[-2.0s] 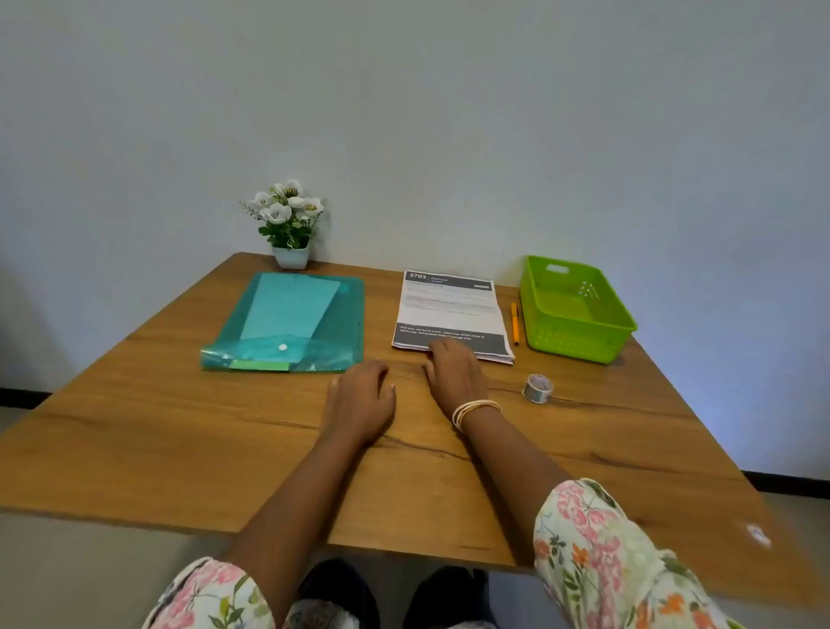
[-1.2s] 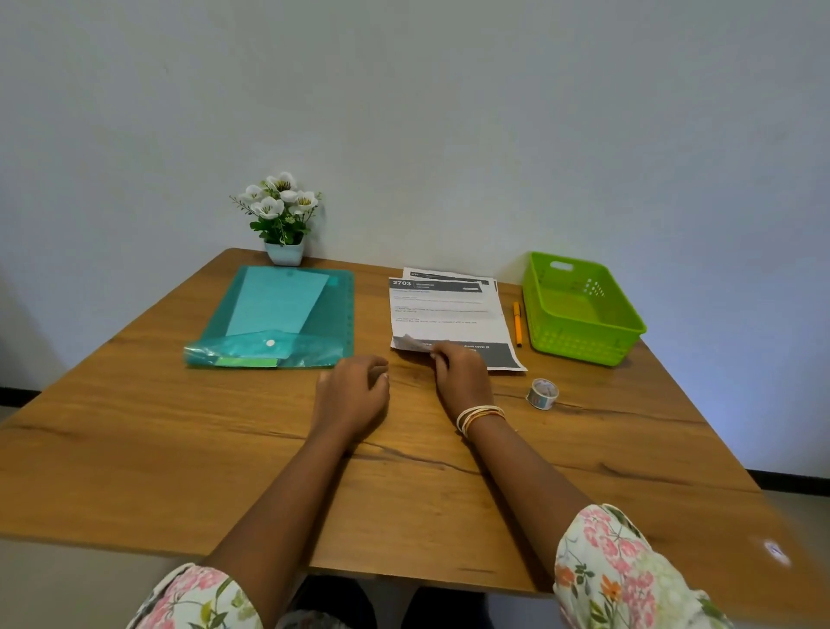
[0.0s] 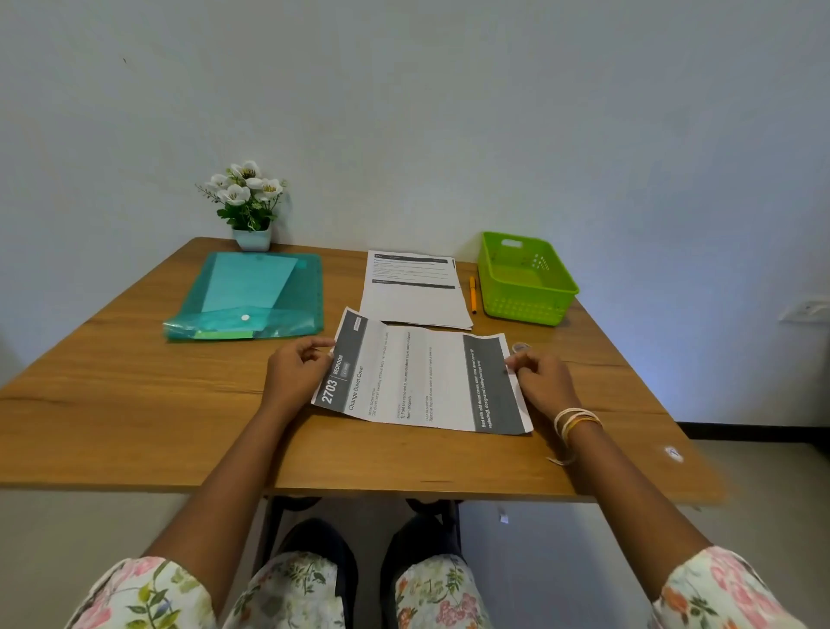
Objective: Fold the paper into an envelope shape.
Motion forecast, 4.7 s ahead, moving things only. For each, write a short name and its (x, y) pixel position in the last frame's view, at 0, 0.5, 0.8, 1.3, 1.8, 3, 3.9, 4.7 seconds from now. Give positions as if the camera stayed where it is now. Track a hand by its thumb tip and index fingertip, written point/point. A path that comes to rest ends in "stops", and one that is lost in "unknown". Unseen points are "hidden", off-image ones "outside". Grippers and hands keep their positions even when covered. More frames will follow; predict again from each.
printed paper sheet: (418, 377) (420, 377) (424, 375) (440, 373) (445, 380) (434, 384) (423, 379) (425, 382)
left hand: (329, 351)/(332, 341) (330, 357)/(335, 347) (328, 358)/(335, 348) (365, 358)/(365, 327) (386, 388)/(392, 364) (411, 390)/(413, 358) (384, 376)/(387, 358) (407, 388)/(406, 354)
right hand: (523, 373)/(504, 366) (474, 370)/(467, 355) (391, 391)/(403, 366) (414, 370)/(410, 368) (424, 376)/(437, 349) (433, 372)/(437, 365) (401, 388)/(424, 373) (459, 392)/(444, 358)

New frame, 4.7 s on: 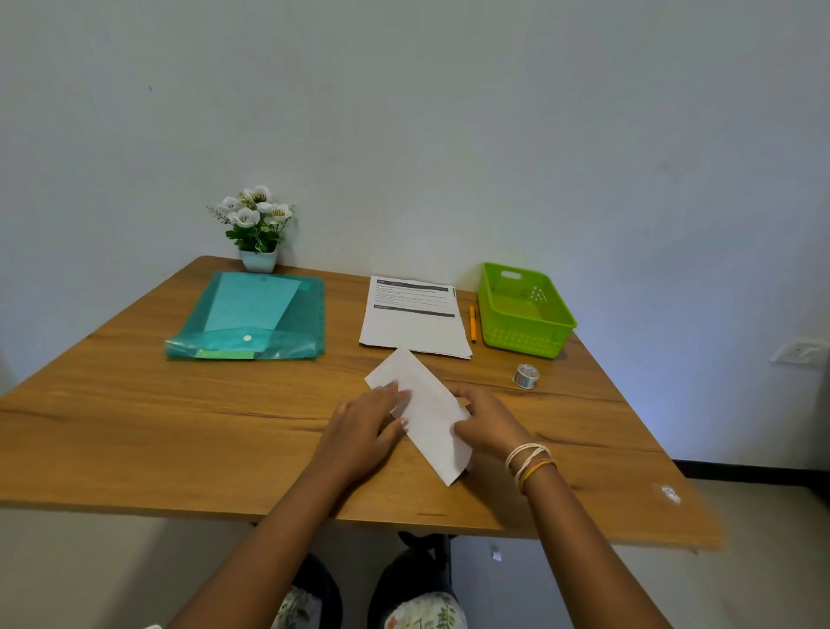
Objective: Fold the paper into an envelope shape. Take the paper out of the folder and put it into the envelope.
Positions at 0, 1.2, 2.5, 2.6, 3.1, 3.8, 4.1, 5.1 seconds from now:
printed paper sheet: (424, 411) (433, 420) (481, 394) stops
teal plastic folder: (254, 316) (254, 316) (254, 316) (254, 316) (291, 329) (303, 331) (318, 337) (317, 341)
left hand: (406, 416)/(406, 381) (389, 417)/(387, 382) (352, 393)/(343, 362) (325, 381)/(311, 342) (354, 390)/(343, 363) (291, 373)/(276, 344) (270, 354)/(275, 350) (258, 346)/(280, 348)
right hand: (458, 422)/(444, 387) (478, 434)/(485, 404) (384, 402)/(390, 378) (366, 394)/(372, 372) (371, 379)/(370, 368) (323, 369)/(317, 336) (328, 371)/(322, 349) (343, 405)/(343, 401)

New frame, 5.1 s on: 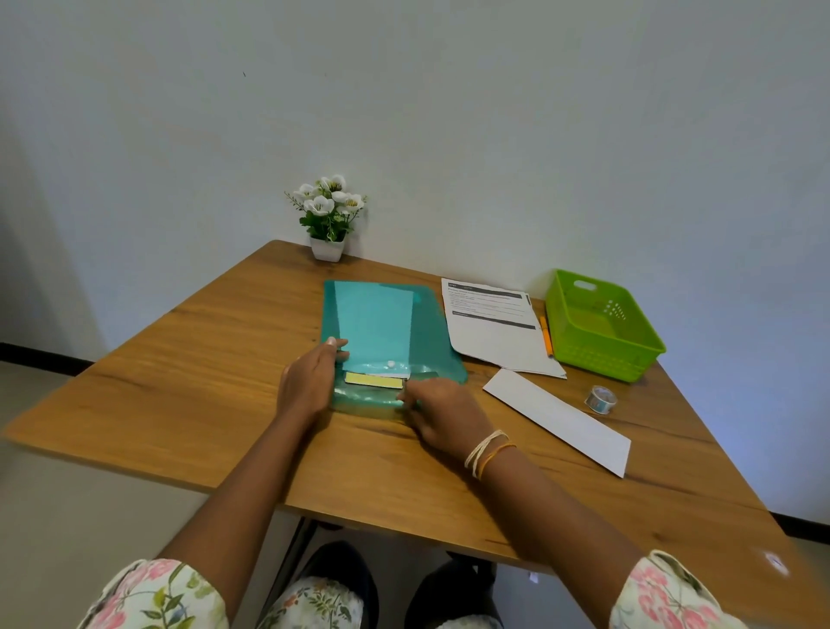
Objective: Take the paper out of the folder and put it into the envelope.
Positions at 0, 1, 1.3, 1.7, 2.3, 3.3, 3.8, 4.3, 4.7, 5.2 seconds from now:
printed paper sheet: (560, 419) (560, 419) (560, 419) (560, 419) (560, 419) (560, 419) (560, 419) (560, 419) (559, 418) (540, 416)
teal plastic folder: (386, 340) (365, 336) (366, 337) (368, 335) (368, 330) (368, 319) (343, 309) stops
white envelope: (376, 335) (362, 328) (366, 330) (397, 353) (414, 373) (533, 284) (445, 374) (424, 374) (431, 374) (433, 368)
left hand: (330, 338)/(348, 342) (327, 355)/(329, 352) (326, 357)/(329, 352) (325, 359)/(329, 352) (374, 384)/(371, 365) (360, 372)/(371, 348) (365, 365)/(348, 340) (416, 406)/(420, 391) (441, 420)/(439, 399) (474, 427)/(464, 396)
right hand: (407, 408)/(407, 404) (395, 370)/(395, 364) (403, 376)/(404, 378) (424, 397)/(427, 386) (445, 404)/(443, 380) (588, 283)/(590, 287) (441, 411)/(438, 393) (457, 428)/(431, 410) (544, 400)/(533, 381) (534, 410)/(556, 406)

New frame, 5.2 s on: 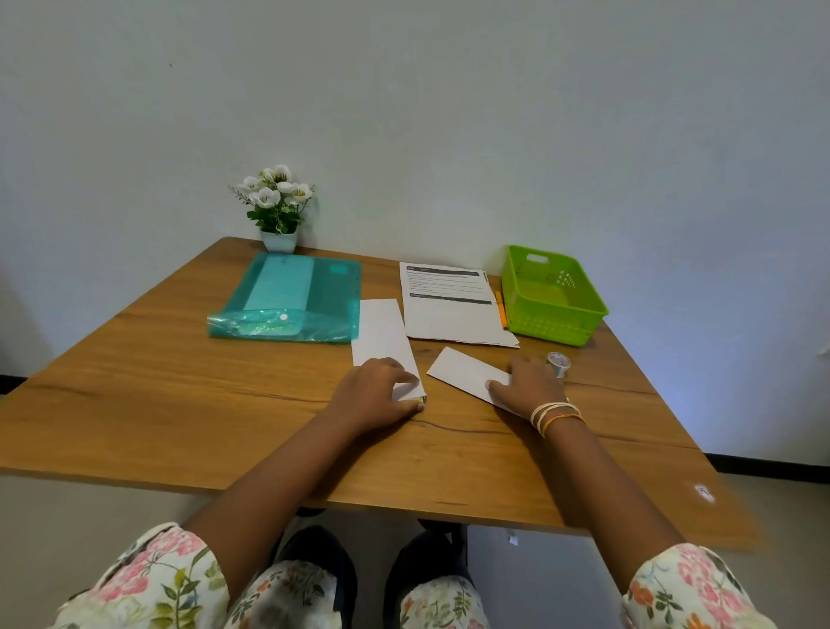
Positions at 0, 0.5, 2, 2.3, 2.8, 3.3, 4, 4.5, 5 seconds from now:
printed paper sheet: (490, 384) (494, 413) (481, 456) (458, 457) (440, 444) (422, 419) (425, 399) (415, 396) hidden
left hand: (427, 400)/(419, 373) (422, 397)/(419, 375) (413, 384)/(411, 373) (413, 393)/(415, 379) (412, 385)/(412, 376) (413, 392)/(414, 384) (413, 394)/(416, 389) (408, 383)/(406, 379) (413, 383)/(413, 392)
right hand: (488, 379)/(509, 374) (469, 396)/(506, 385) (460, 421)/(477, 408) (433, 441)/(449, 432) (438, 431)/(461, 433) (419, 409)/(429, 392) (418, 405)/(423, 378) (457, 415)/(431, 380) (434, 403)/(435, 396)

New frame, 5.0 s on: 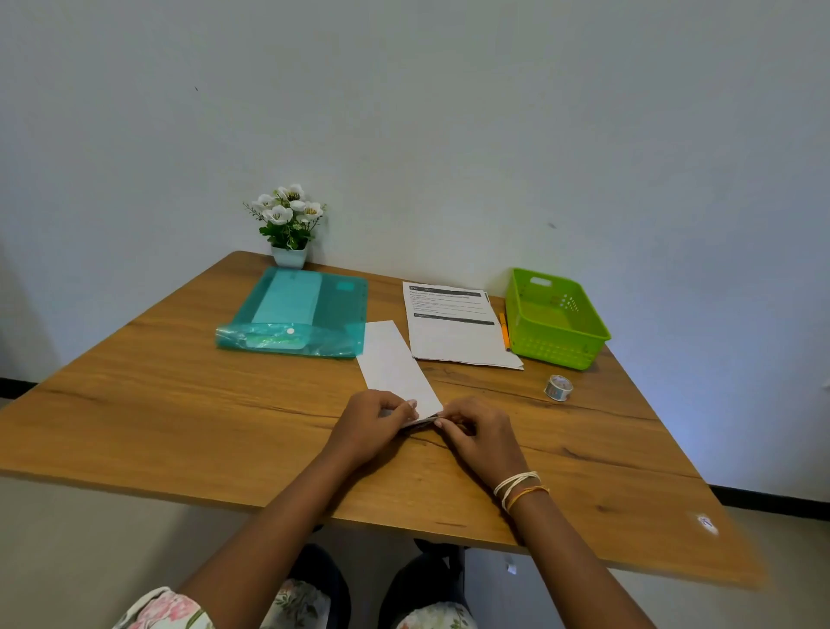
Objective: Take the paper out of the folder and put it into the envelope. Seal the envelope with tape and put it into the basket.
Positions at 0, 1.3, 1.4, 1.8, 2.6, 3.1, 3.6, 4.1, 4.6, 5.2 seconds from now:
white envelope: (396, 370) (392, 365) (392, 360) (389, 332) (435, 394) stops
small tape roll: (559, 388) (559, 388) (559, 388) (559, 388) (559, 388) (559, 388) (560, 388) (511, 394) (460, 395) (461, 388)
left hand: (416, 401)/(416, 410) (427, 431)/(421, 400) (418, 426)/(412, 395) (358, 358)/(357, 337) (369, 375)/(368, 378) (371, 378)/(356, 376) (458, 398)/(439, 368) (458, 393)/(456, 362) (449, 388)/(455, 372) (443, 379)/(446, 355)
right hand: (436, 422)/(437, 415) (418, 405)/(425, 407) (418, 391)/(423, 392) (427, 352)/(413, 369) (502, 412)/(498, 404) (494, 415)/(493, 406) (547, 401)/(553, 381) (524, 396)/(515, 392) (474, 394)/(462, 403) (468, 396)/(477, 374)

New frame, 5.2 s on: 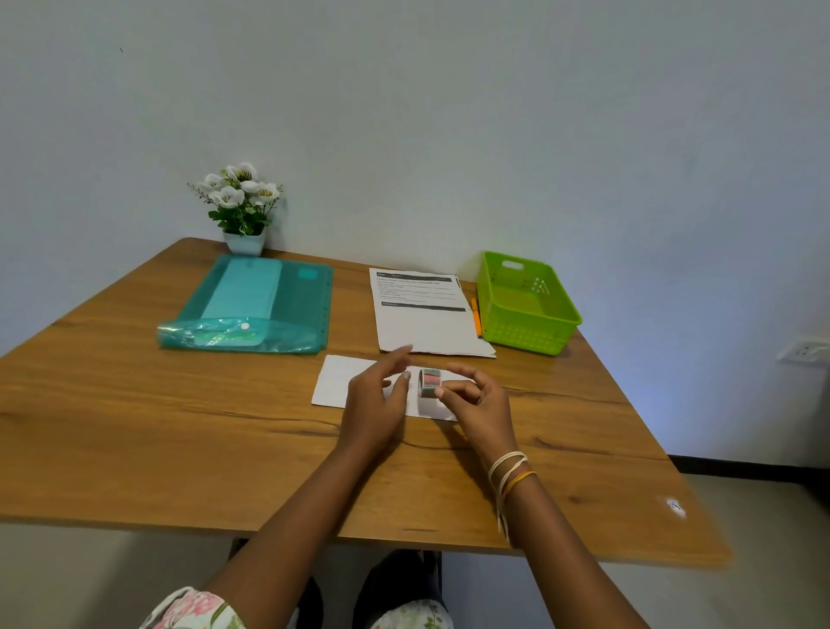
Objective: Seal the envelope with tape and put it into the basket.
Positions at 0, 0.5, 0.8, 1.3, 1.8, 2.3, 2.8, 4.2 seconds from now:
small tape roll: (429, 383) (431, 380) (433, 382) (419, 377) (371, 344) (366, 339) stops
small piece of tape: hidden hidden hidden (461, 373) (458, 378) (483, 369) (487, 372) (480, 382)
left hand: (410, 373)/(413, 348) (424, 390)/(425, 379) (426, 391)/(431, 380) (418, 383)/(422, 369) (362, 340)/(366, 355) (479, 391)/(480, 367) (482, 378)/(483, 360) (479, 385)/(476, 365)
right hand: (437, 390)/(446, 366) (440, 385)/(445, 364) (447, 384)/(445, 375) (470, 379)/(469, 379) (469, 382)/(468, 380) (490, 380)/(485, 383) (492, 381)/(492, 383) (481, 382)/(486, 383)

